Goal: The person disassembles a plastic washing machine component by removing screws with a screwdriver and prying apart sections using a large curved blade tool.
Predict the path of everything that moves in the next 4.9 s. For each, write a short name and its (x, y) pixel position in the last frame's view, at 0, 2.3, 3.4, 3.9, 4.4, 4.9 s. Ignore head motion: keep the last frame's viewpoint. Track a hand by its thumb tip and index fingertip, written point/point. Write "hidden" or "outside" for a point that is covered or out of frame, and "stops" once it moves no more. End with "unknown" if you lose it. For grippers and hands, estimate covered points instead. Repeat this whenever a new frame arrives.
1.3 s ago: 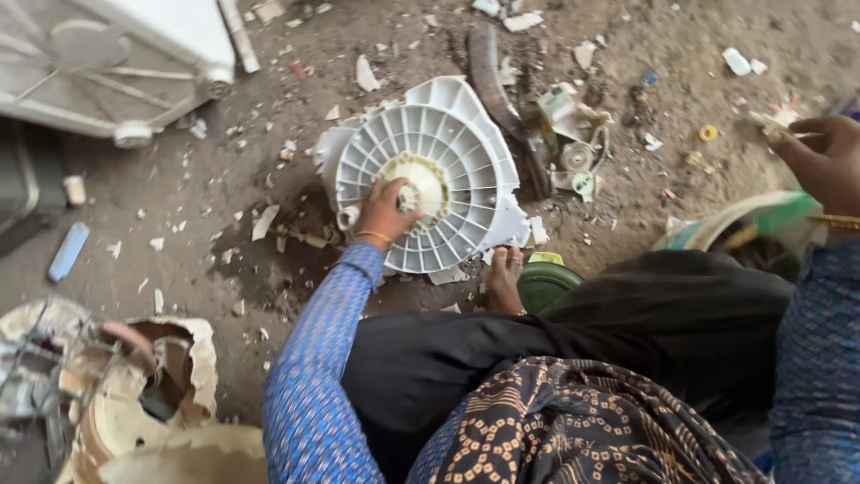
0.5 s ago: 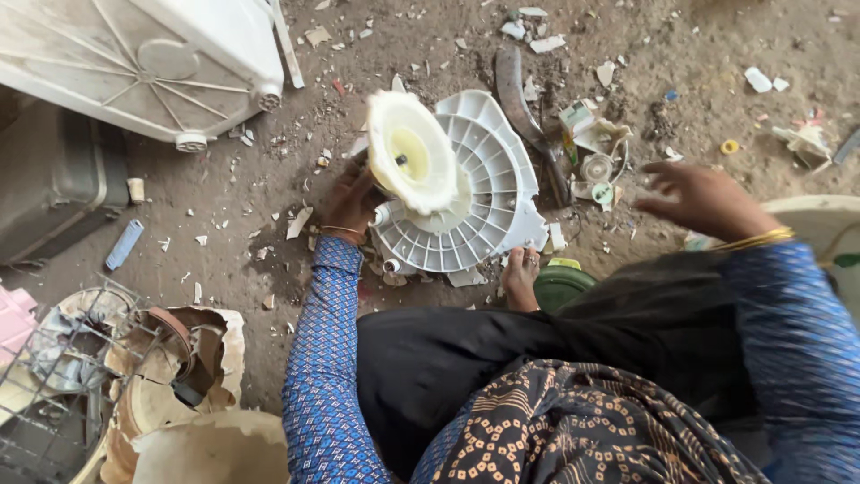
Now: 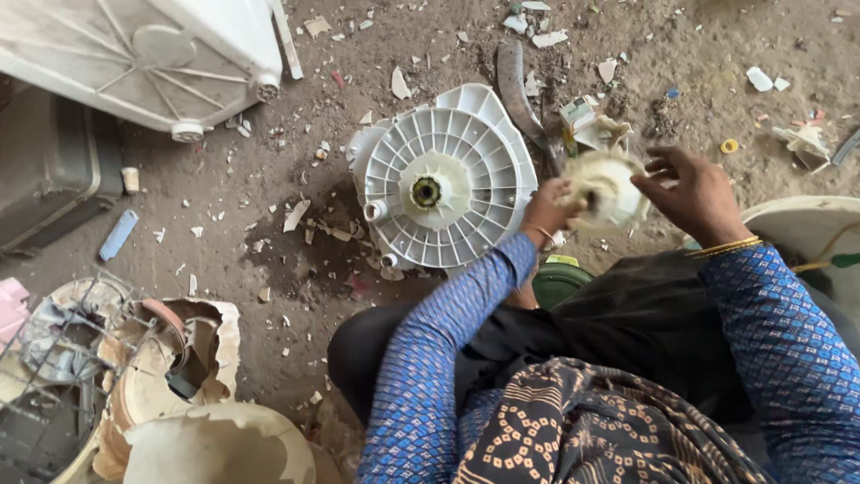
white ribbed plastic tub base: (441, 183) (455, 100) (400, 90) (349, 136) (347, 163) (349, 170)
cream conical plastic gear housing: (603, 192) (636, 222) stops
large curved blade: (524, 110) (524, 110) (541, 93) (535, 114) (493, 92) (435, 209)
left hand: (584, 201)/(570, 183) (485, 149)/(427, 74) (358, 128)/(348, 128) (293, 135)/(292, 148) (313, 143)/(306, 151) (333, 142)/(324, 146)
right hand: (632, 179)/(650, 148) (526, 196)/(515, 190) (561, 208)/(575, 179) (559, 215)/(587, 195) (521, 183)/(522, 180) (498, 260)/(508, 247)

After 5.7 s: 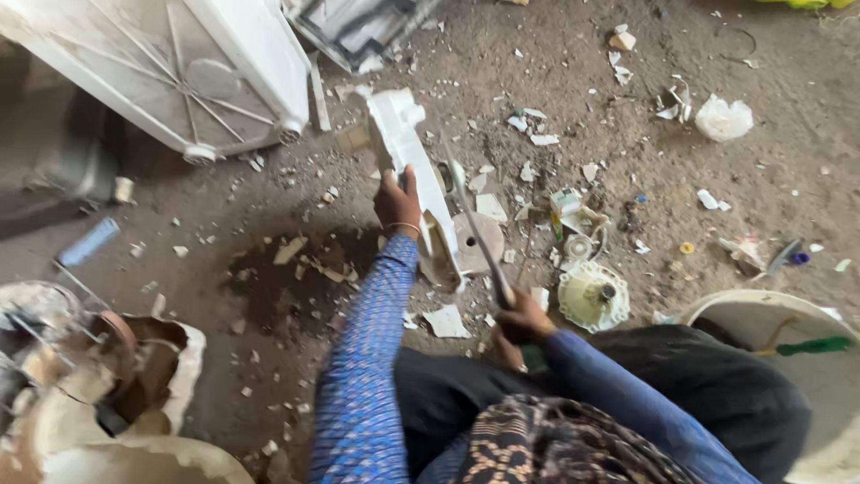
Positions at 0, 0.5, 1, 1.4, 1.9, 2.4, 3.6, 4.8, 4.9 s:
white ribbed plastic tub base: (414, 181) (390, 201) (394, 177) (400, 178) (393, 181) (420, 245) (400, 242) stops
large curved blade: (477, 235) (494, 189) (531, 269) (539, 288) (548, 313) (543, 342) (496, 317) (466, 238) (474, 188)
left hand: (406, 176)/(392, 181) (350, 195)/(341, 196) (361, 197)/(307, 178) (370, 197)/(334, 189) (351, 209)/(328, 222) (363, 221)/(351, 223) (349, 250)/(335, 237) (363, 275)/(356, 257) (349, 272)/(345, 258)
right hand: (489, 314)/(495, 298) (512, 286)/(503, 279) (523, 300)/(516, 307) (536, 310)/(528, 314) (535, 314)/(526, 320) (550, 319)/(532, 326) (520, 345)/(512, 323) (509, 306)/(505, 297) (504, 282)/(498, 268)

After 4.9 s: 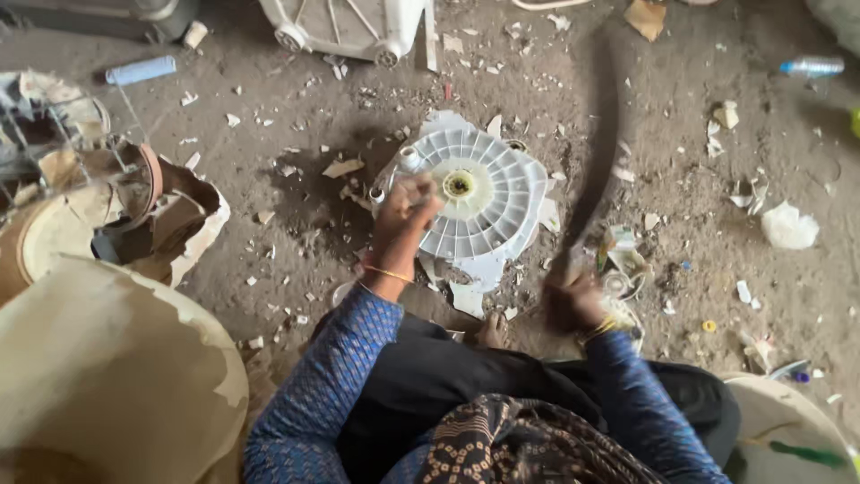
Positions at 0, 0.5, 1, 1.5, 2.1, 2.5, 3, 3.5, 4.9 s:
white ribbed plastic tub base: (468, 195) (468, 195) (468, 195) (455, 199) (468, 193) (499, 183) (475, 194) stops
large curved blade: (598, 168) (497, 254) (728, 153) (494, 249) (519, 254) (550, 246) outside (519, 243) (497, 227)
left hand: (436, 191)/(431, 178) (420, 182)/(413, 167) (405, 177)/(397, 163) (409, 204)/(389, 196) (464, 243)/(458, 215) (469, 212)/(464, 217) (448, 120)/(443, 126) (444, 183)/(439, 169) (404, 154)/(400, 143)
right hand: (540, 281)/(539, 266) (518, 324)/(523, 330) (569, 235)/(572, 226) (519, 344)/(526, 343) (506, 345)/(509, 340) (535, 310)/(533, 317) (706, 209)/(685, 217) (529, 338)/(531, 348) (513, 307)/(519, 307)

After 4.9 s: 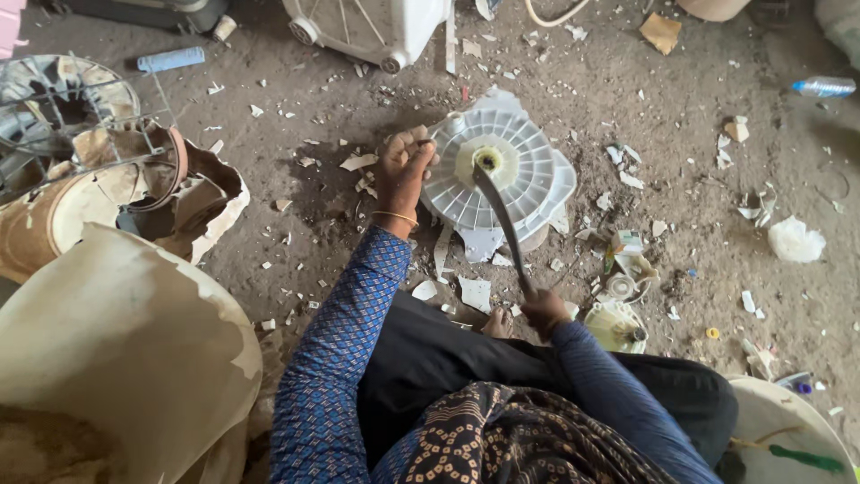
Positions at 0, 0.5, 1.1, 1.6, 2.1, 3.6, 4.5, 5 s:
white ribbed plastic tub base: (494, 172) (494, 172) (494, 172) (494, 172) (494, 172) (494, 172) (506, 188) (498, 179)
large curved blade: (507, 226) (502, 237) (499, 247) (489, 242) (536, 164) (504, 232) (501, 257) (506, 250)
left hand: (429, 145)/(424, 136) (448, 157)/(446, 146) (454, 161)/(454, 153) (455, 167)/(456, 164) (462, 154)/(456, 148) (440, 153)/(439, 149) (472, 223)/(449, 252) (477, 244)/(438, 244)
right hand: (519, 303)/(525, 303) (511, 314)/(521, 313) (497, 328)/(494, 325) (492, 328)/(487, 321) (565, 230)/(552, 221) (523, 301)/(530, 309) (501, 337)/(505, 335) (500, 329)/(506, 328)

